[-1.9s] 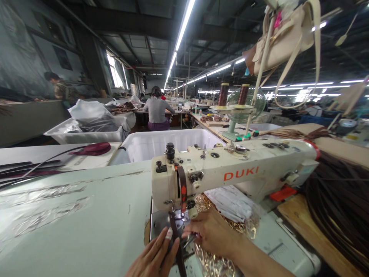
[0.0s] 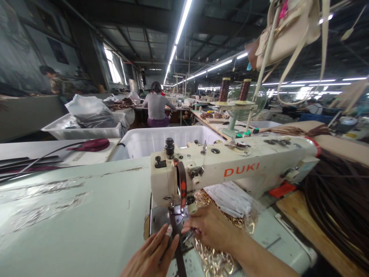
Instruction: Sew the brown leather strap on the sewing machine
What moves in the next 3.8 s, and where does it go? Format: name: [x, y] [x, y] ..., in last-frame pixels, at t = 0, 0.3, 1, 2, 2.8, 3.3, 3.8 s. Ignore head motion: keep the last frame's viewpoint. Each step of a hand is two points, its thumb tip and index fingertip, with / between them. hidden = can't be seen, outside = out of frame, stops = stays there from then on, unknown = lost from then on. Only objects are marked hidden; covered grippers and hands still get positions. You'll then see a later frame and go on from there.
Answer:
brown leather strap with gold clasp: [178, 250] [176, 240] [172, 215] hidden [139, 189] [139, 190] [154, 242]
small metal thread snips: [187, 237] [188, 237] [189, 235] [189, 232] [189, 233] [188, 233] [189, 229]
left hand: [161, 254]/[180, 237] [175, 275]/[178, 239] [169, 218]/[173, 219] unknown

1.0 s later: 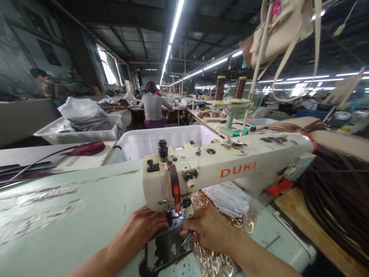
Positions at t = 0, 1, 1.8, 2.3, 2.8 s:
brown leather strap with gold clasp: [170, 219] hidden [134, 193] [134, 194] [150, 248]

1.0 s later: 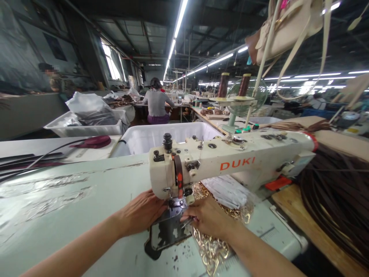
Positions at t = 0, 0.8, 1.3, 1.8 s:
brown leather strap with gold clasp: hidden [139, 183] [139, 184] [154, 230]

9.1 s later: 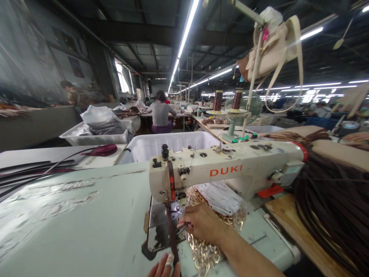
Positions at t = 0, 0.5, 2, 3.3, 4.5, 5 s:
brown leather strap with gold clasp: hidden [175, 250] [160, 242] [170, 235] stops
small metal thread snips: [183, 228] [183, 226] [171, 233] [189, 231] [184, 239] [188, 243]
right hand: [184, 227]/[181, 228] [184, 226]/[179, 227] [170, 242]/[174, 235] [187, 238]/[190, 242] [182, 244]/[182, 250] [185, 255]/[179, 253]

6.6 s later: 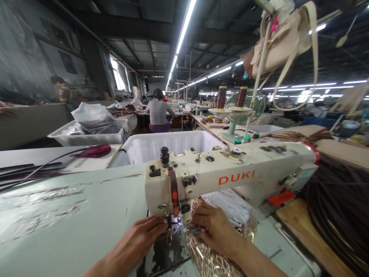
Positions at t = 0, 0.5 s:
brown leather strap with gold clasp: [167, 234] [164, 225]

